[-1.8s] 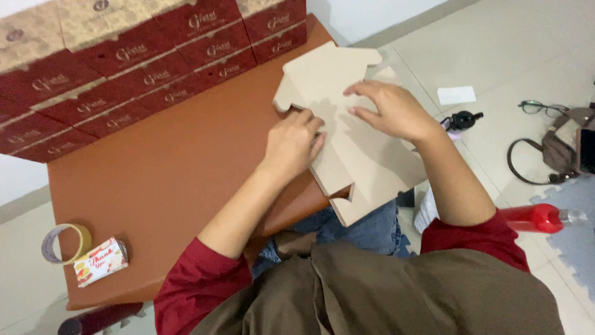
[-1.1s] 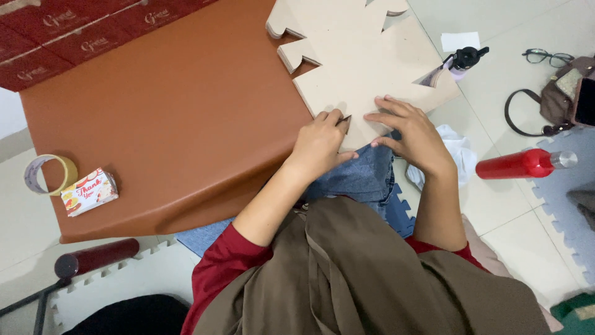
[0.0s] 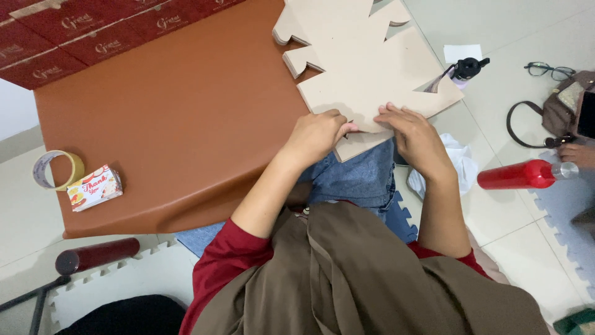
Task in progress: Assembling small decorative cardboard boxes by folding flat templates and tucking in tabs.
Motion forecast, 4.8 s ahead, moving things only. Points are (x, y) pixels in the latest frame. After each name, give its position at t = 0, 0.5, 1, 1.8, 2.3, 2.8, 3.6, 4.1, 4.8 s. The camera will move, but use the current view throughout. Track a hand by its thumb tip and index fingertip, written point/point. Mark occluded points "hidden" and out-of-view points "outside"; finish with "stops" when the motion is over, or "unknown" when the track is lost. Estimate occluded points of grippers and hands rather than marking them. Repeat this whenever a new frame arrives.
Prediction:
red and tan cardboard box template: (361, 63) (360, 54) (253, 92) (206, 110) (200, 109) (183, 99) (170, 92) (171, 83) (179, 113)
left hand: (353, 124)/(341, 130) (333, 103)/(352, 91) (211, 156)/(233, 155) (183, 150)/(152, 135) (173, 151)/(169, 147) (182, 163)/(163, 146) (216, 183)/(182, 142) (228, 191)/(183, 132) (168, 153)/(147, 139)
right hand: (392, 125)/(378, 120) (398, 93)/(388, 88) (327, 130)/(317, 128) (246, 135)/(242, 109) (243, 138)/(238, 111) (250, 144)/(242, 117) (216, 168)/(204, 134) (245, 169)/(237, 119) (254, 128)/(269, 80)

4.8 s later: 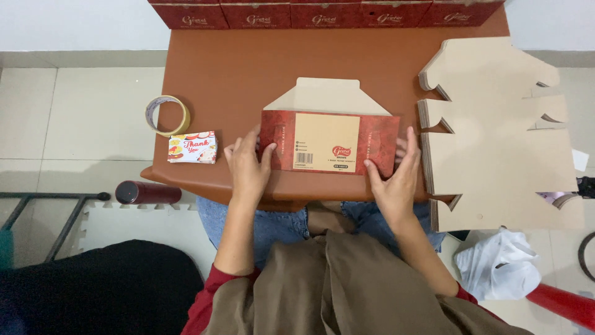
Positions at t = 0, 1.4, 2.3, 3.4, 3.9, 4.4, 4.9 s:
red and tan cardboard box template: (327, 130) (319, 137) (315, 133) (291, 140) (283, 145) (304, 109) (311, 91)
left hand: (275, 146)/(264, 127) (309, 148)/(289, 120) (321, 164)/(335, 154) (271, 162)/(253, 131) (271, 164)/(250, 135) (300, 195)/(299, 160) (272, 155)/(270, 134)
right hand: (365, 160)/(410, 130) (331, 189)/(347, 153) (360, 152)/(358, 132) (304, 163)/(316, 126) (287, 195)/(297, 127) (371, 63)/(368, 51) (367, 150)/(361, 145)

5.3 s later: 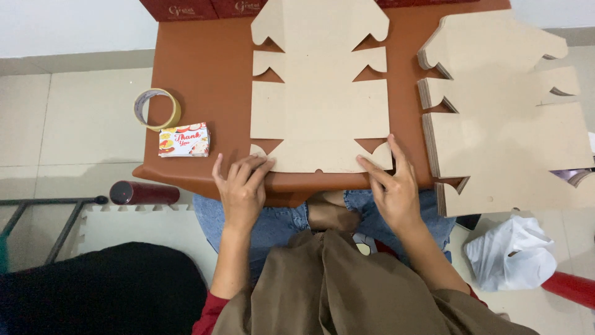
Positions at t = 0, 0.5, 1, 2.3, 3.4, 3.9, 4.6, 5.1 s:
red and tan cardboard box template: (320, 84) (323, 86) (319, 82) (312, 82) (305, 83) (311, 109) (307, 107) (306, 112)
left hand: (263, 166)/(274, 164) (322, 152)/(321, 138) (342, 152)/(331, 113) (340, 154)/(332, 122) (346, 159)/(333, 151) (352, 186)/(337, 181) (353, 182)/(337, 176) (347, 191)/(338, 181)
right hand: (372, 171)/(356, 160) (357, 175)/(342, 164) (351, 162)/(368, 149) (343, 98)/(352, 78) (332, 72)/(332, 51) (340, 89)/(349, 75) (337, 36)/(337, 25) (336, 134)/(345, 100)

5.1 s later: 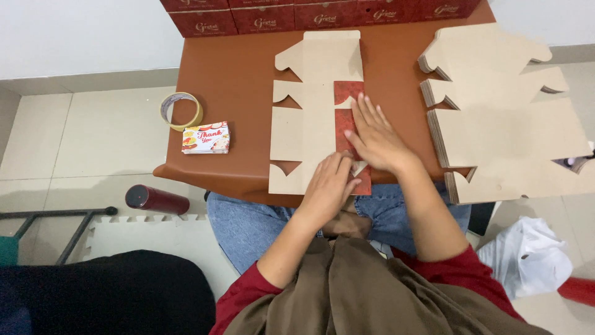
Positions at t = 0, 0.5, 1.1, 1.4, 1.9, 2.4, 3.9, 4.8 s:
red and tan cardboard box template: (321, 112) (322, 111) (330, 109) (333, 107) (338, 108) stops
left hand: (360, 183)/(352, 172) (285, 185)/(259, 175) (315, 171)/(318, 164) (306, 161)/(301, 161) (314, 174)/(303, 147) (314, 130)/(314, 114) (319, 95)/(311, 59) (325, 65)/(308, 53)
right hand: (348, 133)/(355, 103) (360, 182)/(358, 148) (360, 182)/(359, 149) (358, 184)/(359, 149) (357, 187)/(359, 150) (356, 189)/(358, 151) (352, 200)/(362, 150) (396, 179)/(386, 165)

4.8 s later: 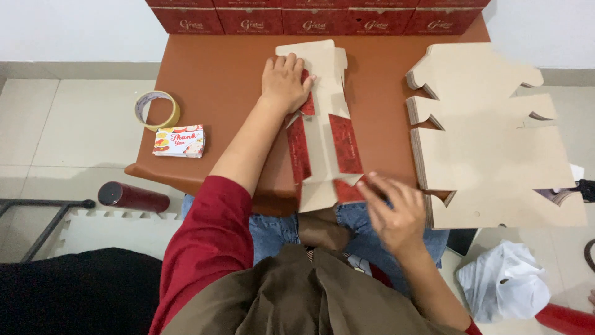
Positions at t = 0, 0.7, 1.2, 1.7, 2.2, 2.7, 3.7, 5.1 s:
red and tan cardboard box template: (319, 123) (307, 119) (310, 115) (305, 116) (302, 115) (301, 119) (315, 118) (299, 124)
left hand: (311, 75)/(295, 62) (304, 130)/(314, 104) (336, 140)/(338, 135) (331, 137)/(329, 146) (332, 141)/(330, 150) (337, 161)/(340, 158) (277, 151)/(283, 156) (274, 182)/(273, 182)
right hand: (370, 198)/(361, 183) (393, 170)/(397, 156) (373, 154)/(372, 153) (357, 150)/(359, 153) (350, 147)/(347, 149) (395, 153)/(378, 140) (404, 166)/(402, 165) (301, 167)/(302, 168)

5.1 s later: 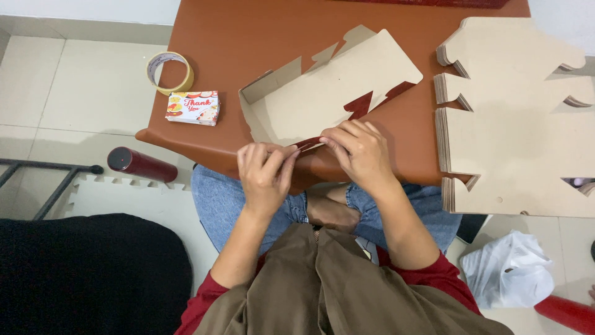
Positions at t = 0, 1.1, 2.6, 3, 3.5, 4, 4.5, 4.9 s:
red and tan cardboard box template: (325, 93) (329, 89) (324, 94) (322, 96) (323, 93) (326, 90) (322, 77) (322, 67)
left hand: (295, 152)/(295, 151) (307, 136)/(306, 133) (299, 126)/(301, 129) (257, 98)/(263, 99) (301, 126)/(302, 126) (311, 128)/(320, 123) (313, 146)/(313, 133) (225, 118)/(218, 98)
right hand: (324, 138)/(325, 140) (346, 125)/(341, 125) (326, 159)/(324, 153) (333, 159)/(331, 154) (331, 153)/(327, 149) (322, 148)/(318, 141) (345, 149)/(348, 128) (268, 139)/(256, 127)

